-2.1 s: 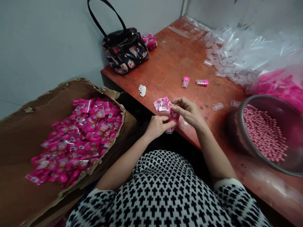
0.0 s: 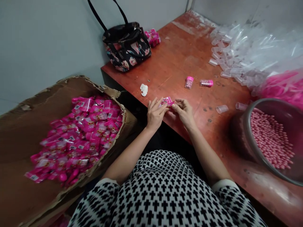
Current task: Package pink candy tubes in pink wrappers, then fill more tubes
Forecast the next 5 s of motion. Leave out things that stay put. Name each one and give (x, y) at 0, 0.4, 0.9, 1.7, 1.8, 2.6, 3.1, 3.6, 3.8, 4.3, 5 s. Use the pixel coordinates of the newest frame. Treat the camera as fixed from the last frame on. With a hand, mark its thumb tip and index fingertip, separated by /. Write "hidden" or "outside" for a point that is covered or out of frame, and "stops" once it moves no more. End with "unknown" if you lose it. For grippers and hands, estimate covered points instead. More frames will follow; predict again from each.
pink printed wrapper: (168, 103) (169, 109) (163, 108) (166, 109) (167, 110) (173, 109) (170, 113) (166, 115) (167, 117) hidden hidden
candy tube with pink cap: (189, 82) (189, 82) (189, 81) (173, 123) (172, 123) (175, 122) (174, 121) (169, 122) (169, 121) hidden hidden
left hand: (168, 109)/(169, 104) (170, 110)/(169, 112) (163, 107)/(162, 111) (165, 106)/(165, 109) (167, 107)/(167, 110) (176, 113)/(174, 116) (174, 115)/(173, 118) (171, 115)/(169, 121) (173, 119)/(172, 124) (157, 108)/(153, 99) (165, 107)/(165, 101)
right hand: (174, 104)/(177, 101) (171, 105)/(173, 102) (187, 83)/(191, 84) (171, 127)/(171, 132) (170, 127)/(170, 131) (173, 122)/(172, 126) (172, 124)/(172, 129) (173, 125)/(172, 123) (173, 123)/(175, 122) (175, 116)/(175, 119) (171, 100)/(174, 96)

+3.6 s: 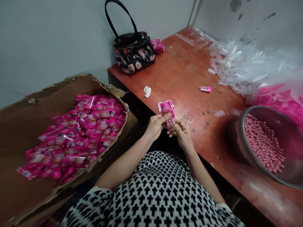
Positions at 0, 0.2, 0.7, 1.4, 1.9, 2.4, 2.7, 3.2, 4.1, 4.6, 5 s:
pink printed wrapper: hidden hidden (166, 105) (169, 104) (172, 113) (167, 112) (163, 109) (158, 110) (168, 109) stops
candy tube with pink cap: (205, 90) (205, 90) (205, 90) (205, 90) (205, 90) hidden hidden hidden (171, 121) stops
left hand: (172, 115)/(170, 120) (174, 118)/(172, 124) (159, 108)/(155, 100) (167, 107)/(166, 102) (175, 114)/(174, 116) (170, 111)/(165, 115) (163, 106)/(161, 110) (158, 107)/(157, 110) (172, 111)/(169, 114) (174, 112)/(171, 116) (174, 114)/(171, 118)
right hand: (174, 124)/(172, 123) (173, 123)/(175, 122) (175, 116)/(175, 119) (172, 102)/(175, 99) (174, 110)/(172, 106) (201, 86)/(206, 87) (208, 95)/(213, 93) unknown

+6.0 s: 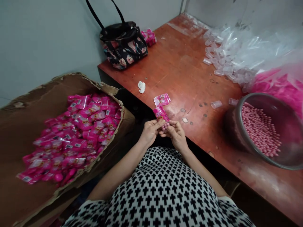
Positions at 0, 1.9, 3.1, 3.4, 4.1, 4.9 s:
left hand: (166, 121)/(165, 125) (73, 151)/(69, 143) unknown
right hand: (169, 127)/(169, 123) (165, 103)/(164, 96) (184, 139)/(189, 126) (189, 140)/(188, 129) (220, 126)/(208, 129) (231, 65)/(225, 65)

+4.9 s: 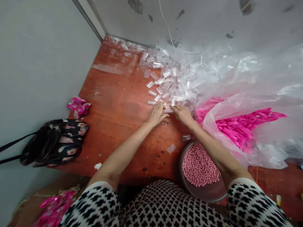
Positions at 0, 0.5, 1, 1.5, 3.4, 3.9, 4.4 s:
clear plastic tube: (171, 149) (171, 149) (171, 149) (171, 149) (170, 175) hidden hidden
clear plastic tube: (163, 110) (166, 126) (163, 148) (154, 138) (170, 173) hidden hidden
clear plastic tube: (169, 111) (177, 123) (172, 150) (174, 145) (173, 182) hidden hidden
left hand: (169, 115)/(166, 108) (183, 135)/(172, 123) (176, 158)/(167, 149) (165, 143)/(160, 132) unknown
right hand: (174, 111)/(171, 107) (176, 129)/(175, 120) (174, 154)/(169, 150) (180, 146)/(172, 140) (164, 192)/(168, 166) (212, 161)/(209, 157) unknown

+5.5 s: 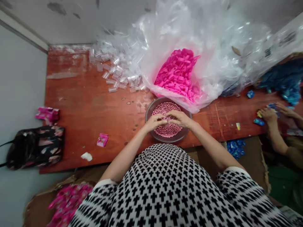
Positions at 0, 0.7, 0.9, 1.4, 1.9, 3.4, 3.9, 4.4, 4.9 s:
clear plastic tube: (163, 119) (161, 111) (160, 110) (159, 106) (165, 107) (162, 114) (163, 126) (137, 115) (134, 116)
pink plastic cap: hidden hidden hidden hidden (172, 104) (167, 112) (166, 124) (139, 112) (136, 113)
left hand: (167, 123)/(166, 123) (163, 111)/(164, 109) (163, 108)/(164, 106) (161, 104)/(162, 101) (166, 108)/(168, 104) (163, 113)/(165, 110) (162, 124)/(165, 121) (136, 115)/(137, 112) unknown
right hand: (167, 123)/(164, 118) (177, 89)/(176, 89) (176, 85)/(175, 85) (176, 84)/(176, 86) (171, 106)/(169, 102) (174, 111)/(170, 108) (165, 121)/(163, 122) (164, 115)/(165, 111) (165, 116)/(166, 112)

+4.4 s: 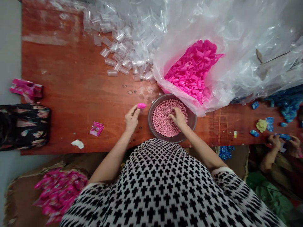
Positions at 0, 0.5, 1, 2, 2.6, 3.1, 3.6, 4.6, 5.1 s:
clear plastic tube: (139, 108) (135, 109) (131, 109) stops
clear plastic tube: hidden (168, 118) (175, 120) (170, 108) (170, 107) (175, 115) (175, 116) (153, 114) (129, 107)
pink plastic cap: (142, 106) (138, 106) (134, 106) stops
pink plastic cap: hidden hidden hidden hidden hidden (180, 113) (178, 114) (154, 111) (132, 105)
right hand: (169, 115)/(170, 109) (170, 116)/(172, 111) (177, 123)/(176, 117) (197, 88)/(193, 87) (198, 87)/(197, 86) (181, 117)/(178, 111) (181, 120)/(178, 112) (154, 110)/(152, 112) (137, 106)/(137, 105)

